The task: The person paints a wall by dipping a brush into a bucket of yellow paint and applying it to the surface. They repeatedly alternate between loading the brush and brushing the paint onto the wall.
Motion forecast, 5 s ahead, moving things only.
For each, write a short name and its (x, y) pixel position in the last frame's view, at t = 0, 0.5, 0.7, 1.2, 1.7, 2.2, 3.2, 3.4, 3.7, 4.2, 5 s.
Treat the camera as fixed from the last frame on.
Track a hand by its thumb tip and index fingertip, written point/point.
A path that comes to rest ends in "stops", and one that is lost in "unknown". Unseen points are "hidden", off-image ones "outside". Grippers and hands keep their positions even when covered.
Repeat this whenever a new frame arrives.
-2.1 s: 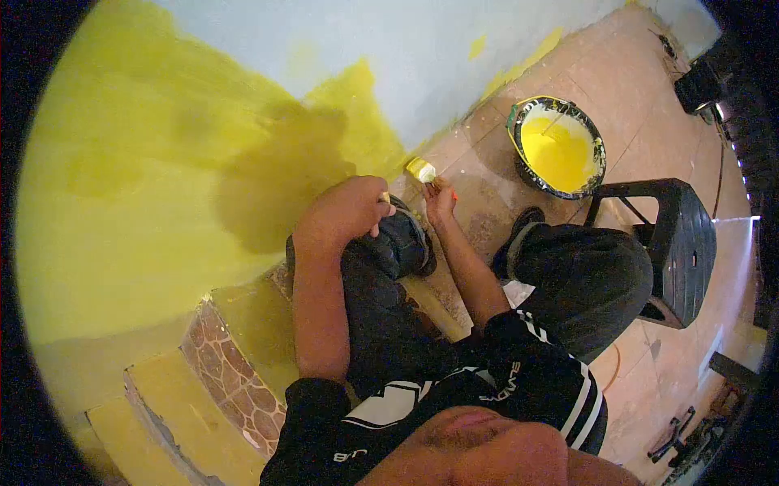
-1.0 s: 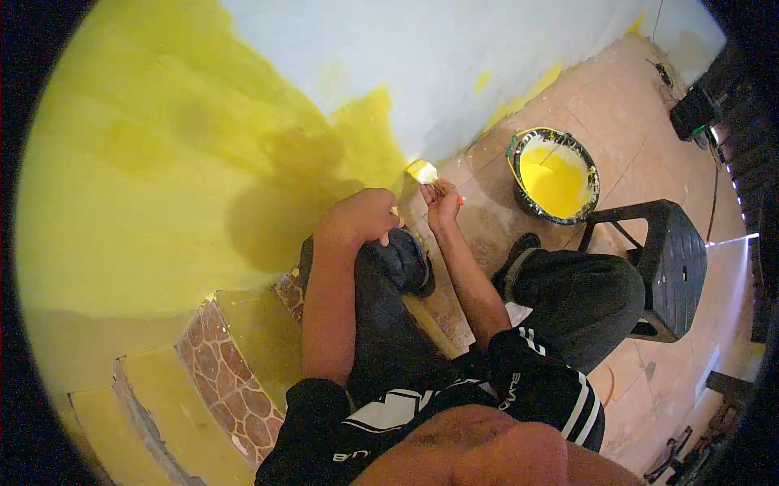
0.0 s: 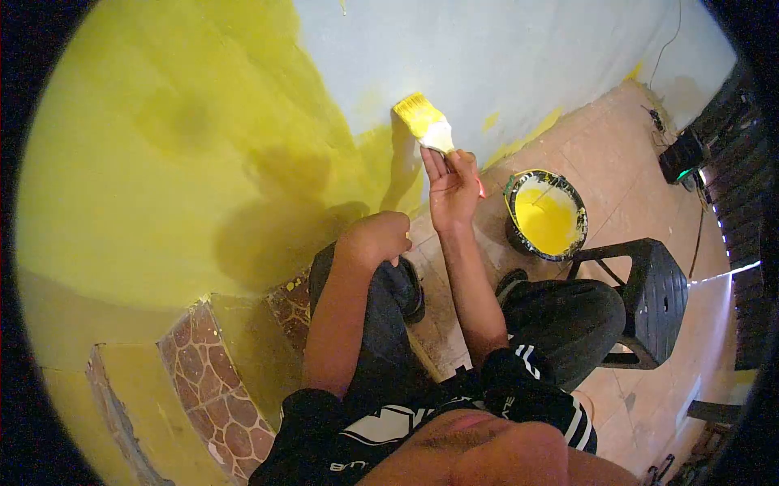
paintbrush with orange-tipped handle: (438, 137) (428, 191) (431, 196) (440, 219) (434, 223) (422, 225) (443, 209) (427, 216) (407, 231) (438, 214) (405, 237)
right hand: (456, 157)/(458, 155) (438, 196)/(443, 201) (439, 201)/(444, 205) (447, 219)/(449, 222) (437, 225)/(441, 226) (423, 228)/(427, 230) (444, 211)/(448, 213) (427, 220)/(432, 222) (409, 232)/(412, 235) (439, 217)/(443, 220) (405, 241)/(410, 243)

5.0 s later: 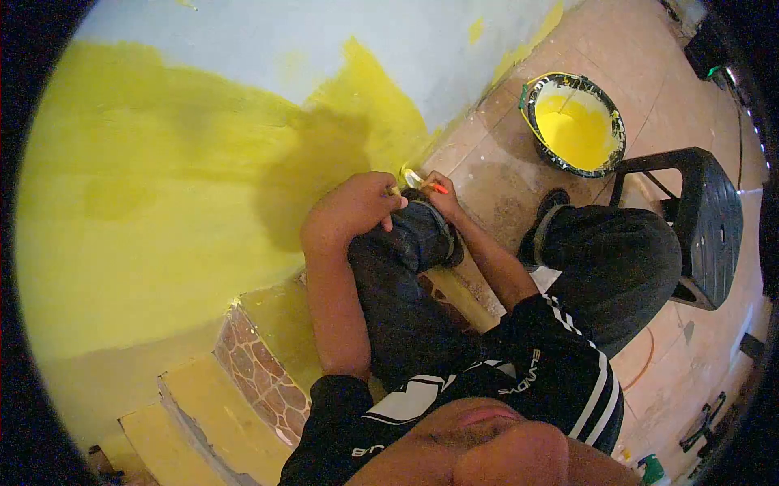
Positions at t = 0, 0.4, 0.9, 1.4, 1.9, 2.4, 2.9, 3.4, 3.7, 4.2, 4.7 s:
paintbrush with orange-tipped handle: (419, 181) (442, 166) (441, 161) (416, 185) (432, 166) (483, 135) (455, 149) (464, 154) (469, 146) (461, 154) (452, 146)
right hand: (419, 185)/(425, 187) (448, 170)/(453, 172) (445, 168)/(451, 171) (417, 189)/(424, 191) (435, 174)/(444, 177) (483, 141)/(493, 144) (456, 156)/(465, 159) (471, 158)/(477, 161) (478, 150)/(483, 152) (475, 153)/(472, 154) (467, 144)/(460, 141)

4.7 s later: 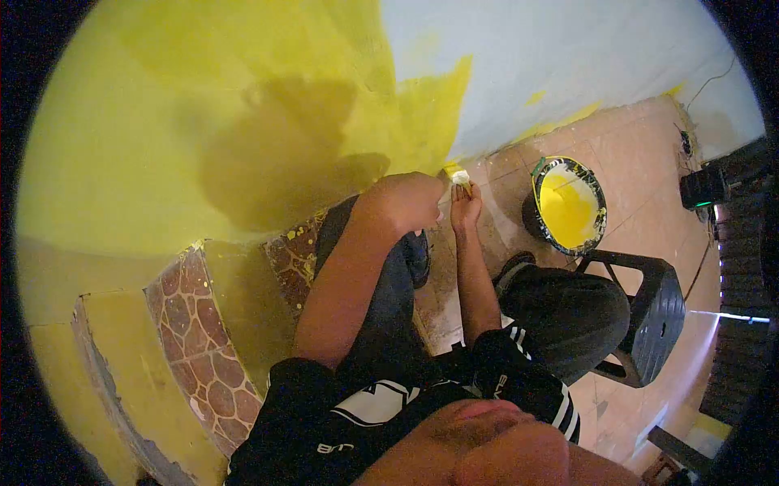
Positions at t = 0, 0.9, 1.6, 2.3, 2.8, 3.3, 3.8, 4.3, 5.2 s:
paintbrush with orange-tipped handle: (461, 181) (487, 144) (503, 119) (481, 158) (503, 171) (576, 204) (549, 199) (532, 193) (554, 203)
left hand: (434, 211)/(425, 211) (425, 214)/(423, 212) (424, 212)/(420, 211) (423, 215)/(419, 213) (422, 219)/(421, 214) (435, 219)/(422, 215) (442, 217)/(426, 217) (445, 205)/(427, 205) (455, 220)/(439, 214)
right hand: (476, 185)/(470, 180) (516, 156)/(503, 156) (539, 151)/(528, 144) (504, 180)/(496, 174) (520, 187)/(516, 180) (582, 202)/(576, 202) (540, 195)/(542, 196) (523, 191)/(523, 192) (552, 204)/(551, 206)

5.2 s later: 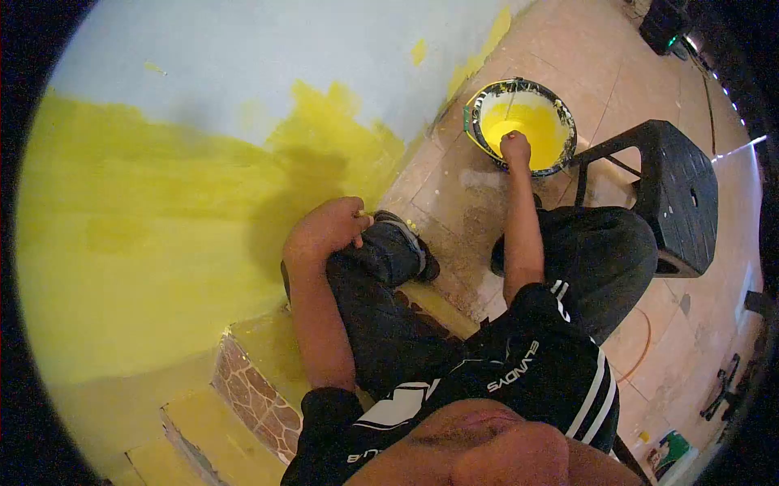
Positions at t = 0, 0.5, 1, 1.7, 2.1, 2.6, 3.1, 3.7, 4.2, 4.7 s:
paintbrush with orange-tipped handle: (509, 134) (512, 135) (515, 132) (513, 98) (474, 96) (458, 96) (455, 108) (426, 159) (406, 154) (374, 104)
right hand: (506, 136)/(508, 138) (510, 135)/(512, 139) (514, 132)/(518, 137) (539, 118)/(530, 112) (496, 111)/(488, 110) (453, 115)/(448, 104) (464, 123)/(455, 113) (437, 163)/(434, 160) (415, 158)/(415, 155) (398, 118)/(395, 112)

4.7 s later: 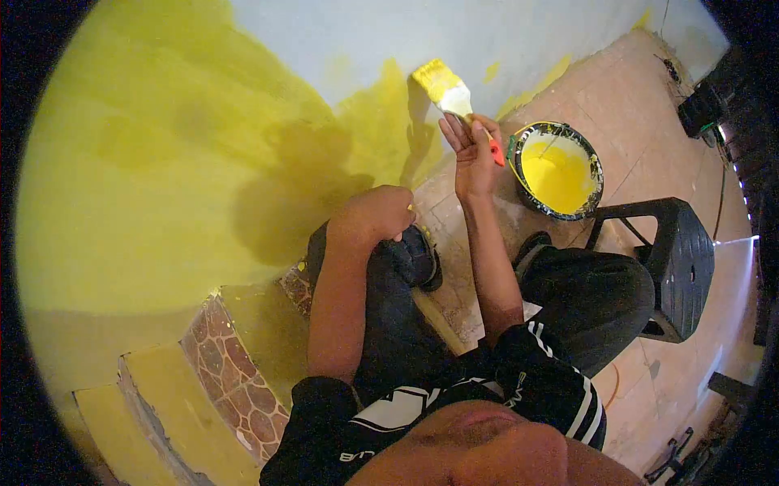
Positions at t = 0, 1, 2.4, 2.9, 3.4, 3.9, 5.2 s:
paintbrush with orange-tipped handle: (458, 104) (452, 172) (452, 183) (443, 140) (430, 151) (432, 184) (419, 174)
right hand: (478, 125)/(474, 119) (458, 178)/(457, 175) (454, 189)/(453, 186) (458, 153)/(453, 148) (445, 170)/(438, 167) (440, 193)/(435, 190) (422, 195)/(417, 192)

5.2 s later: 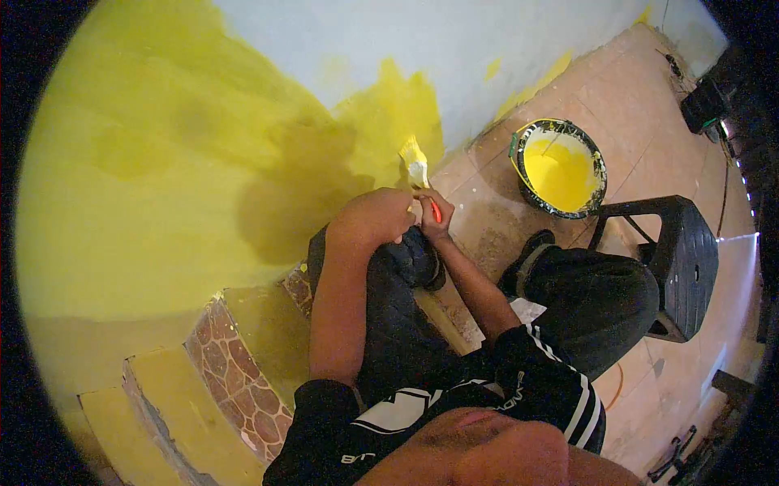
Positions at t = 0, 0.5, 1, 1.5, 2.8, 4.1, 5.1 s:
paintbrush with orange-tipped handle: (420, 174) (456, 179) (451, 170) (468, 141) (456, 133) (425, 124) (471, 98)
right hand: (423, 196)/(418, 193) (459, 187)/(456, 183) (453, 174)/(449, 170) (485, 154)/(476, 152) (475, 140)/(463, 140) (430, 153)/(423, 149) (473, 127)/(466, 118)

